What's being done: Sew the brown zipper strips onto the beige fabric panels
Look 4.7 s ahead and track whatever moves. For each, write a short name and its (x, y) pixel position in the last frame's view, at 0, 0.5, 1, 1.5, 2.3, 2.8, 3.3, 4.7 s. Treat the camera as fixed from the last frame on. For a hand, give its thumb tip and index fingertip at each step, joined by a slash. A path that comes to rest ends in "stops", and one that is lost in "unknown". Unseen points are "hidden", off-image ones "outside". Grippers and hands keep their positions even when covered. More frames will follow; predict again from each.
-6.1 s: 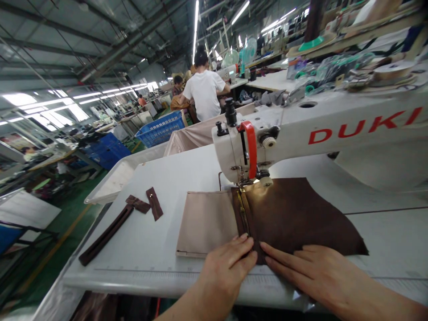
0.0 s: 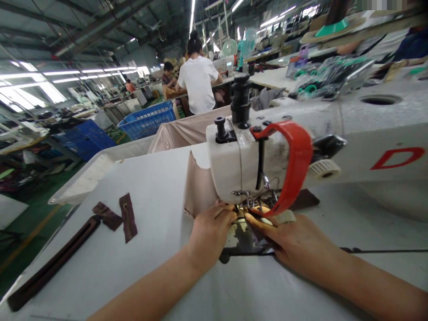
beige and brown fabric panel with zipper: (215, 196) (215, 196) (215, 189) (215, 184) (216, 181) (208, 179) (192, 184) outside
left hand: (237, 215)/(239, 219) (236, 213)/(239, 219) (234, 212)/(236, 216) (231, 210)/(234, 214) (230, 210)/(239, 210) (206, 204)/(213, 204) (188, 187)/(183, 173) outside

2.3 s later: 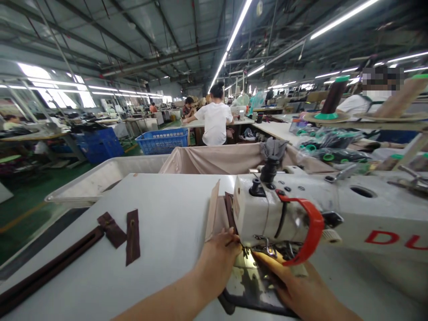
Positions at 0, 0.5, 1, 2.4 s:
beige and brown fabric panel with zipper: (227, 216) (220, 212) (204, 213) outside
left hand: (239, 250)/(248, 252) (215, 237)/(221, 239) (201, 216)/(197, 200) outside
right hand: (282, 276)/(258, 256) (286, 277)/(266, 264) (279, 275)/(255, 258) unknown

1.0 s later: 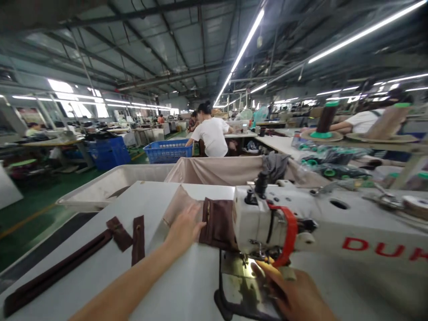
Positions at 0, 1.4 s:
beige and brown fabric panel with zipper: (206, 220) outside
left hand: (203, 223)/(200, 207) outside
right hand: (277, 286)/(254, 268) outside

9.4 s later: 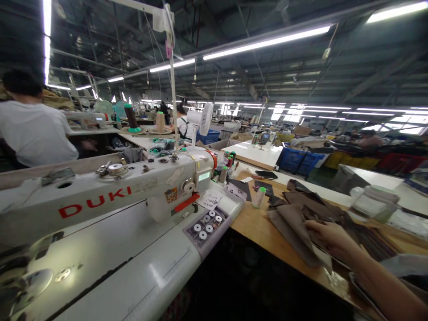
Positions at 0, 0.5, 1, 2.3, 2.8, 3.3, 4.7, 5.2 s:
beige fabric panel: (298, 232) (227, 275) outside (90, 310) (91, 304) (88, 316) (106, 296) (92, 311)

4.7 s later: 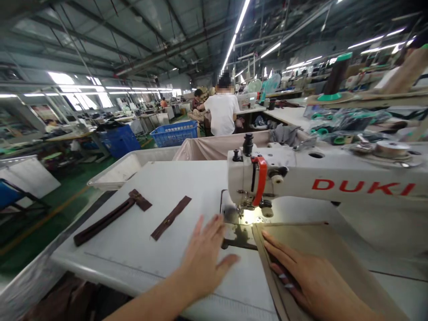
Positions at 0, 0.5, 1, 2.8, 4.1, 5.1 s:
beige fabric panel: (314, 267) (299, 266) (286, 265) (279, 252) (294, 282) hidden
short brown zipper strip: (171, 218) (184, 231) (203, 278) (245, 251) (249, 278) hidden
left hand: (230, 253)/(224, 224) (172, 237)/(181, 223) (193, 305)/(205, 286) (245, 257)/(246, 242) (256, 310)/(247, 241) (118, 230)/(117, 219)

